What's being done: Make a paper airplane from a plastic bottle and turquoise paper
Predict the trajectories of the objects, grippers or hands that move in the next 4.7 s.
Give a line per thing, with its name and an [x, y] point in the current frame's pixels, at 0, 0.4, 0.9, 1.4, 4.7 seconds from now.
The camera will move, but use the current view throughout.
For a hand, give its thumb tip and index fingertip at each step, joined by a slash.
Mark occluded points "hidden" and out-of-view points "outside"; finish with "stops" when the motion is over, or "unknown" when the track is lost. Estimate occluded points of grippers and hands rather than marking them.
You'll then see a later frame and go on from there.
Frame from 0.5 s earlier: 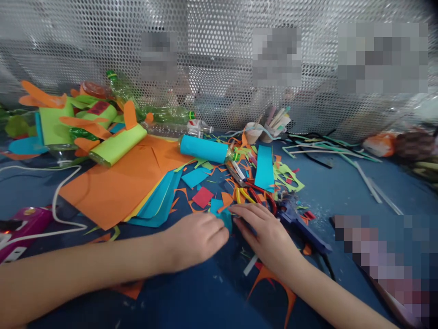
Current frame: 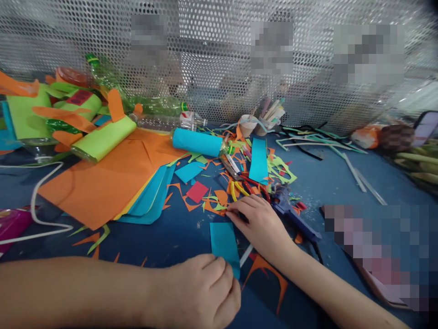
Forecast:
long rounded turquoise paper wing: [224, 247] [228, 246] [231, 243] stops
dark blue hot glue gun: [296, 218] [288, 203] [287, 206] [275, 223] hidden
left hand: [227, 300]/[236, 287] [234, 308]/[232, 269] [233, 299]/[235, 254] [231, 291]/[236, 244] [233, 292]/[235, 248]
right hand: [230, 212]/[229, 214] [273, 199]/[270, 195] [292, 219]/[291, 225] [258, 228]/[251, 226] unknown

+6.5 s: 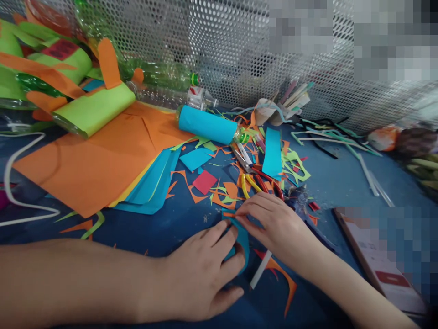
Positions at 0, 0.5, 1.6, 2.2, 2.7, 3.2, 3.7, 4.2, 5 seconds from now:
long rounded turquoise paper wing: [241, 241] [240, 241] [236, 245] stops
thin orange paper strip: [229, 215] [229, 215] [234, 214] stops
left hand: [242, 292]/[243, 252] [242, 294]/[243, 252] [230, 215]/[235, 208] [229, 215]/[230, 217] [228, 213]/[230, 217] [228, 213]/[230, 216] [232, 214]/[229, 217] [231, 215]/[232, 213] [225, 221]/[223, 220]
right hand: [241, 212]/[238, 219] [239, 212]/[237, 217] [244, 213]/[242, 214] [245, 214]/[242, 217] [245, 217]/[245, 218] [247, 217]/[245, 224] [244, 216]/[243, 213] [246, 216]/[244, 220] [254, 226]/[241, 224]

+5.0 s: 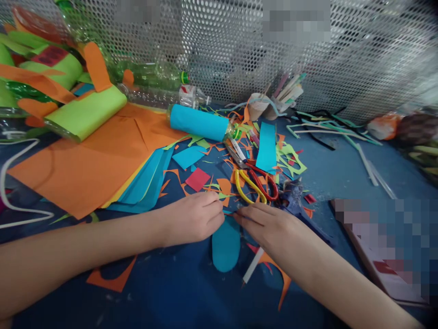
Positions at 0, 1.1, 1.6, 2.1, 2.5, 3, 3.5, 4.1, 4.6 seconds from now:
long rounded turquoise paper wing: [226, 243] [221, 236] [212, 222] [209, 216] [208, 219] [207, 223] stops
thin orange paper strip: [228, 213] [223, 206] [230, 203] [226, 198] [225, 197] [225, 203] [225, 204] [226, 206] [225, 207]
dark blue hot glue gun: [297, 205] [297, 205] [297, 205] [297, 204] [309, 229] [275, 233] [271, 232] [272, 237] [274, 242]
left hand: [217, 217]/[216, 217] [219, 215]/[227, 199] [222, 198]/[224, 195] [221, 192]/[221, 189] [221, 195]/[221, 191] [221, 199]/[222, 196] [223, 200]/[222, 195] stops
right hand: [247, 221]/[234, 220] [240, 208]/[230, 208] [269, 205]/[269, 208] [312, 225]/[300, 226] [284, 242]/[275, 224] [262, 247]/[255, 214] [258, 247]/[254, 216] [259, 250]/[254, 219] [261, 253]/[252, 228]

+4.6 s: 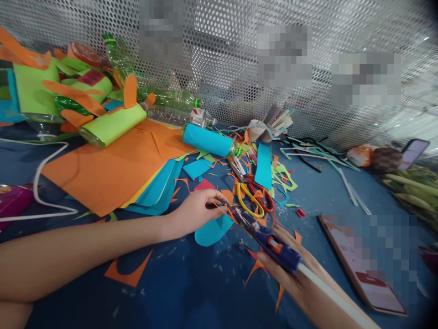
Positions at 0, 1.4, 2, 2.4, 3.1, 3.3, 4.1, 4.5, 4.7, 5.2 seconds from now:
long rounded turquoise paper wing: [213, 229] [214, 228] [218, 218] [226, 221] [222, 231] [221, 232] [229, 222] [229, 224] [229, 226] [228, 232]
thin orange paper strip: [230, 214] [230, 218] [231, 200] [238, 206] [235, 211] [234, 211] [235, 201] [232, 203] [232, 205] [233, 208]
dark blue hot glue gun: [272, 244] [282, 256] [287, 216] [290, 217] [294, 218] stops
left hand: [228, 210]/[227, 205] [228, 206]/[227, 194] [225, 196]/[223, 191] [231, 202]/[233, 198] [231, 208]/[231, 203] [232, 207]/[230, 206] [223, 198]/[227, 197] [224, 202]/[229, 199] [228, 206]/[229, 203] [229, 208]/[231, 206]
right hand: [261, 252]/[253, 232] [276, 273]/[272, 243] [284, 225]/[285, 209] [242, 197]/[245, 211] [239, 212]/[236, 216] [239, 212]/[236, 215] [247, 208]/[239, 202] [240, 206]/[237, 203] [239, 208]/[235, 206] [241, 212]/[234, 209]

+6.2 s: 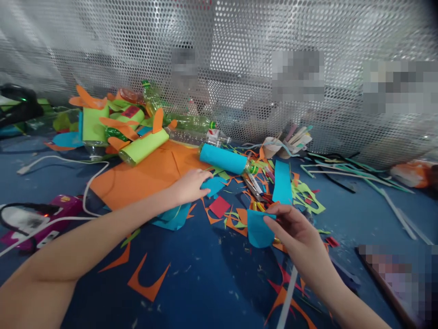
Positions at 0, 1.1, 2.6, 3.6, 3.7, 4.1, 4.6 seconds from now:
long rounded turquoise paper wing: [260, 228] [278, 255] [279, 272] [289, 263] [290, 265] [287, 272] [279, 294]
short turquoise paper piece: [214, 186] [230, 191] [223, 200] [223, 200] [223, 200] hidden hidden
plastic bottle wrapped in turquoise paper: [224, 159] [224, 159] [229, 160] [229, 201] [226, 208] [226, 213] [215, 203]
left hand: [209, 191]/[214, 180] [231, 194]/[231, 191] [215, 172]/[216, 148] [204, 207]/[206, 180] [199, 221]/[210, 188] [207, 237]/[228, 192] [206, 208]/[225, 188]
right hand: [266, 216]/[269, 216] [281, 207]/[262, 221] [268, 221]/[258, 217] [280, 208]/[273, 203] [278, 210]/[271, 206] [273, 213]/[266, 209] [276, 237]/[272, 216]

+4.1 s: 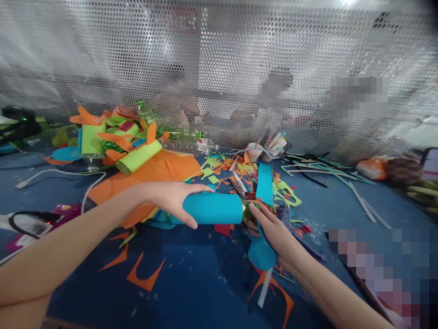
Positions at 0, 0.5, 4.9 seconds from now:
long rounded turquoise paper wing: [262, 250] [258, 271] [251, 266]
plastic bottle wrapped in turquoise paper: [213, 208] [204, 201] [210, 195]
left hand: [195, 227]/[214, 191] [196, 205]/[212, 188] [222, 190]/[224, 184]
right hand: [249, 204]/[246, 202] [253, 223]/[252, 209] unknown

